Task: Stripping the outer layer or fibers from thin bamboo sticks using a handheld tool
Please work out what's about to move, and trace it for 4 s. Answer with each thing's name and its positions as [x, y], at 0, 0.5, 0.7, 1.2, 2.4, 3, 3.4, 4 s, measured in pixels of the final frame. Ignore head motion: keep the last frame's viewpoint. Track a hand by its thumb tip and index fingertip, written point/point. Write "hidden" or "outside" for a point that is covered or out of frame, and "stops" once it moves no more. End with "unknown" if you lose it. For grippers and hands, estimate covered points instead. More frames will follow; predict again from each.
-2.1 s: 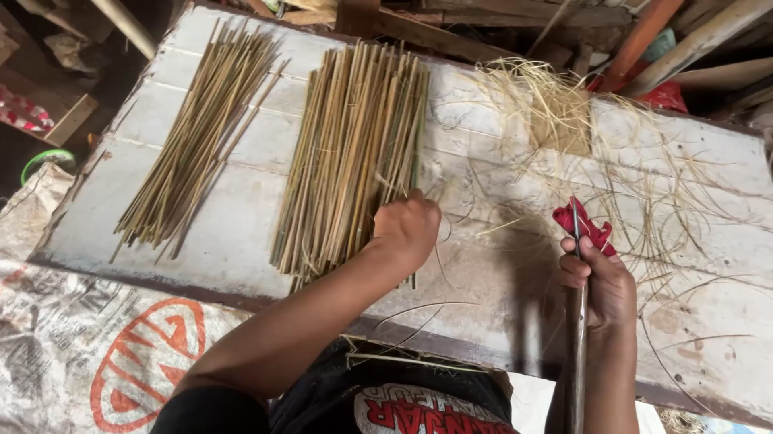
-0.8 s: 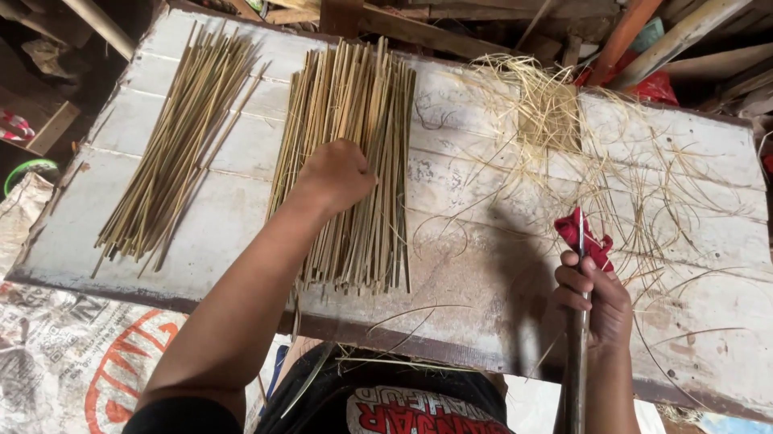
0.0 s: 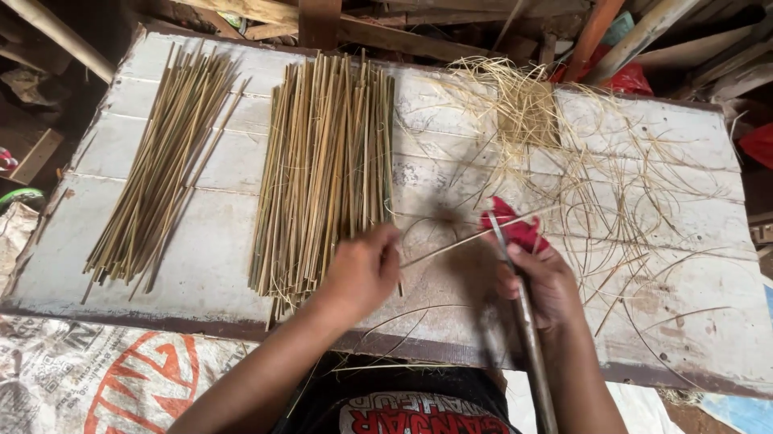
long-handled knife: [527, 319] [555, 322] [551, 321] [479, 345] [544, 324] [577, 305] [515, 337] [561, 318]
thin bamboo stick: [473, 237] [490, 249] [478, 258] [474, 254] [468, 261] [488, 254] [469, 261] [464, 260]
left hand: [391, 256]/[399, 242] [429, 283]/[433, 248] [420, 295]/[429, 286] [407, 294]/[415, 295] [394, 323]/[391, 334] [392, 333]/[404, 323] [385, 331]/[400, 326] [381, 328]/[390, 317]
right hand: [513, 251]/[501, 239] [550, 253]/[536, 232] [541, 248]/[524, 247] [449, 290]/[437, 274] [512, 241]/[502, 225] [554, 215]/[539, 205] [482, 273]/[468, 251] [527, 233]/[514, 215]

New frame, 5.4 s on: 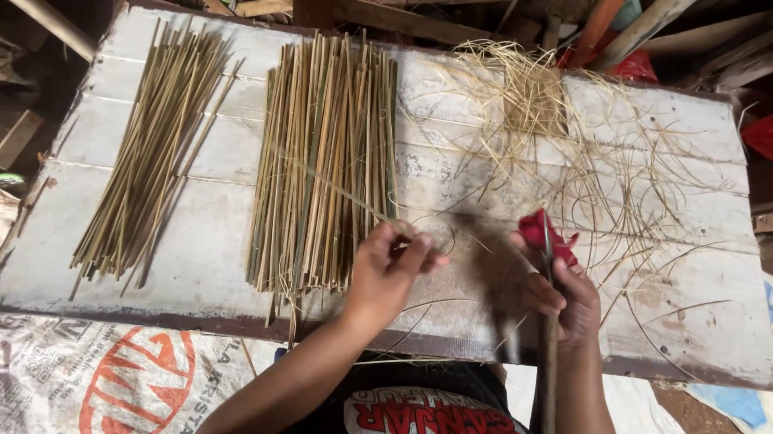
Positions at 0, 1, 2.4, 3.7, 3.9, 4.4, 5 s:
long-handled knife: [550, 323] [474, 338] [560, 307] [510, 333] [482, 337] [531, 317] [487, 325]
thin bamboo stick: [336, 189] [465, 242] [482, 250] [426, 284] [406, 298] [389, 303] [371, 296]
left hand: [422, 244]/[421, 247] [396, 278]/[402, 285] [402, 315]/[414, 293] [397, 312]/[409, 300] [408, 304]/[416, 303] [392, 309]/[398, 315] [379, 294]/[384, 296]
right hand: [564, 258]/[528, 233] [444, 274]/[437, 268] [557, 208]/[541, 198] [476, 266]/[454, 245] [451, 283]/[442, 291] [497, 240]/[497, 217] [462, 254]/[448, 229]

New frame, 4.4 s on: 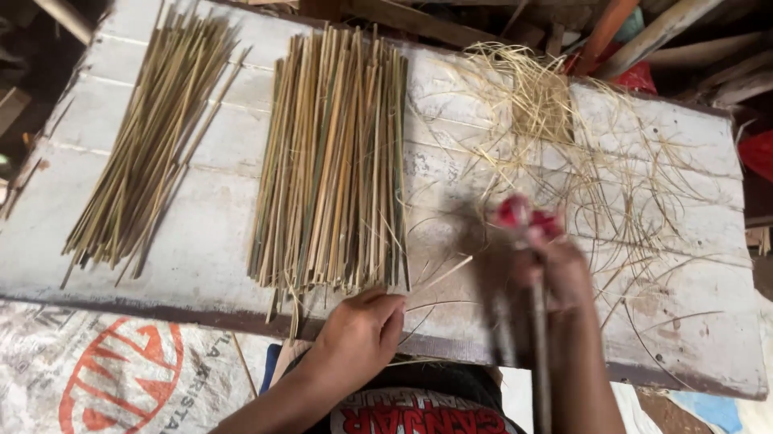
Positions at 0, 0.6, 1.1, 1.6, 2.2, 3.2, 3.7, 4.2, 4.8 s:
long-handled knife: [539, 319] [493, 326] [438, 228] [371, 230] [551, 289] [517, 352] [479, 350] [484, 357] [522, 349]
thin bamboo stick: [396, 300] [378, 293] hidden hidden hidden hidden hidden hidden hidden
left hand: [400, 306]/[405, 313] [386, 290]/[391, 293] [221, 208]/[223, 212] [163, 164]/[124, 128] [360, 190]/[356, 179] [435, 298]/[442, 288] [425, 300]/[431, 304] [427, 305]/[436, 303] [420, 317]/[426, 322]
right hand: [508, 242]/[508, 218] [472, 254]/[457, 229] [370, 105]/[371, 102] [258, 116]/[262, 110] [545, 215]/[528, 208] [490, 275]/[470, 252] [455, 294]/[435, 272] [456, 305]/[442, 292] [491, 280]/[476, 259]

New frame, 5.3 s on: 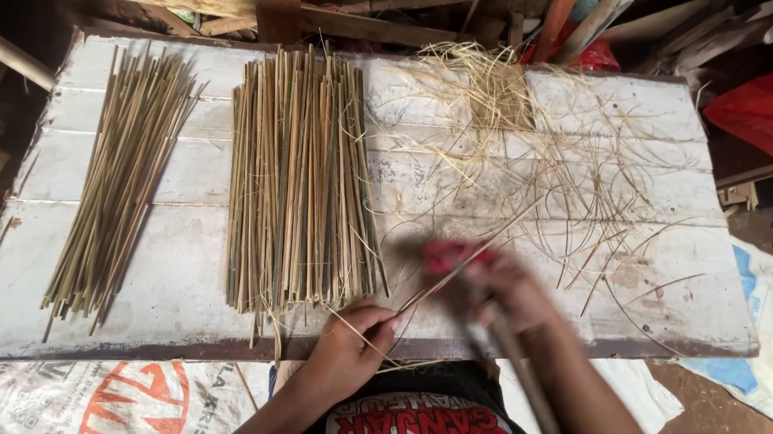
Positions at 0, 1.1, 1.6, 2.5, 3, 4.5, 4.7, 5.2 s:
long-handled knife: [507, 341] [477, 348] [459, 352] [559, 310] [547, 309] [477, 345] [501, 330] [459, 353]
thin bamboo stick: [465, 259] [458, 259] [455, 250] [452, 271] [445, 269] [394, 301] [390, 308] [389, 321]
left hand: [396, 327]/[399, 329] [387, 323]/[388, 326] [386, 315]/[389, 311] [370, 320]/[373, 321] [371, 314]/[374, 314] [388, 313]/[395, 316] [389, 314]/[393, 316] [396, 317]/[401, 322]
right hand: [472, 272]/[450, 251] [442, 293]/[424, 277] [420, 303]/[407, 296] [535, 228]/[516, 212] [519, 229]/[508, 220] [447, 278]/[433, 264] [463, 262]/[442, 229] [436, 301]/[415, 270]

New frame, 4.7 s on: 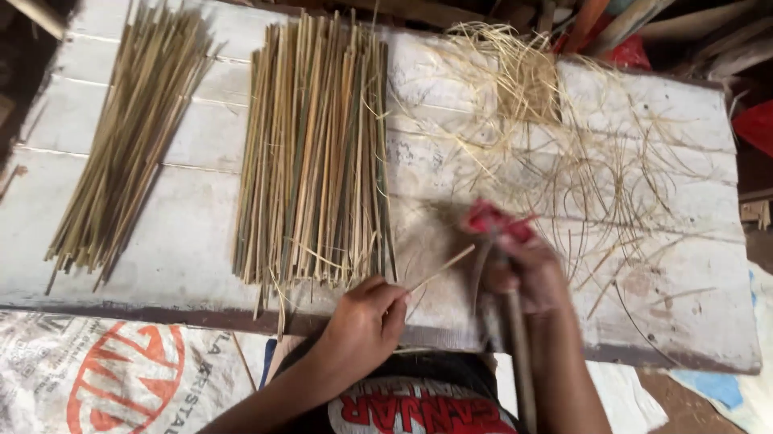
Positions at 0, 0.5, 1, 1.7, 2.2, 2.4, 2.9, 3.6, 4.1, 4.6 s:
long-handled knife: [517, 325] [470, 344] [542, 322] [525, 322] [531, 317] [551, 318] [488, 327] [592, 294] [586, 298] [595, 291]
thin bamboo stick: [405, 293] [402, 306] [405, 188] [417, 220] [409, 261] [448, 254] [474, 244] [462, 253] [461, 248] [456, 250]
left hand: [403, 299]/[406, 302] [410, 303]/[414, 308] [413, 195]/[432, 216] [364, 238]/[371, 229] [314, 278]/[331, 270] [273, 277]/[283, 246] [389, 291]/[397, 287] [381, 308]/[387, 310] [383, 315]/[388, 322] [381, 313]/[388, 314]
right hand: [485, 253]/[464, 219] [452, 290]/[432, 258] [546, 248]/[531, 222] [526, 245]/[487, 218] [527, 248]/[516, 244] [549, 250]/[534, 239] [461, 263]/[450, 247] [575, 207]/[579, 196] [567, 225]/[570, 159] [585, 211]/[580, 182]

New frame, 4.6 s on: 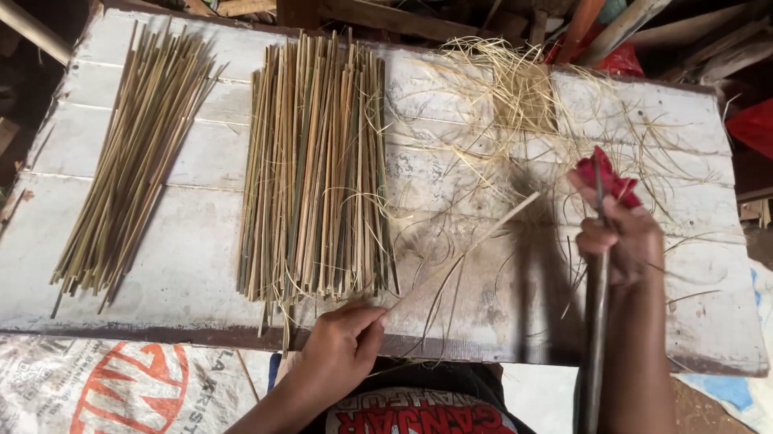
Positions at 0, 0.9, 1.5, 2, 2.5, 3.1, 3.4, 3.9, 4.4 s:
long-handled knife: [598, 295] [467, 339] [564, 314] [488, 333] [473, 340] [503, 340] [581, 304] [603, 296] [537, 318]
thin bamboo stick: [458, 257] [473, 244] [466, 261] [471, 242] [479, 239] [473, 248] [458, 238] [466, 246] [459, 257]
left hand: [384, 321]/[391, 322] [400, 312]/[414, 311] [390, 322]/[401, 323] [390, 298]/[400, 293] [398, 304]/[407, 306] [397, 315]/[396, 326] [382, 324]/[399, 300] [382, 333]/[396, 322] [378, 328]/[395, 317]
right hand: [585, 216]/[579, 187] [452, 295]/[440, 260] [553, 232]/[546, 213] [459, 272]/[441, 258] [444, 288]/[436, 279] [467, 273]/[449, 252] [563, 216]/[547, 185] [595, 200]/[582, 182] [504, 243]/[491, 236]

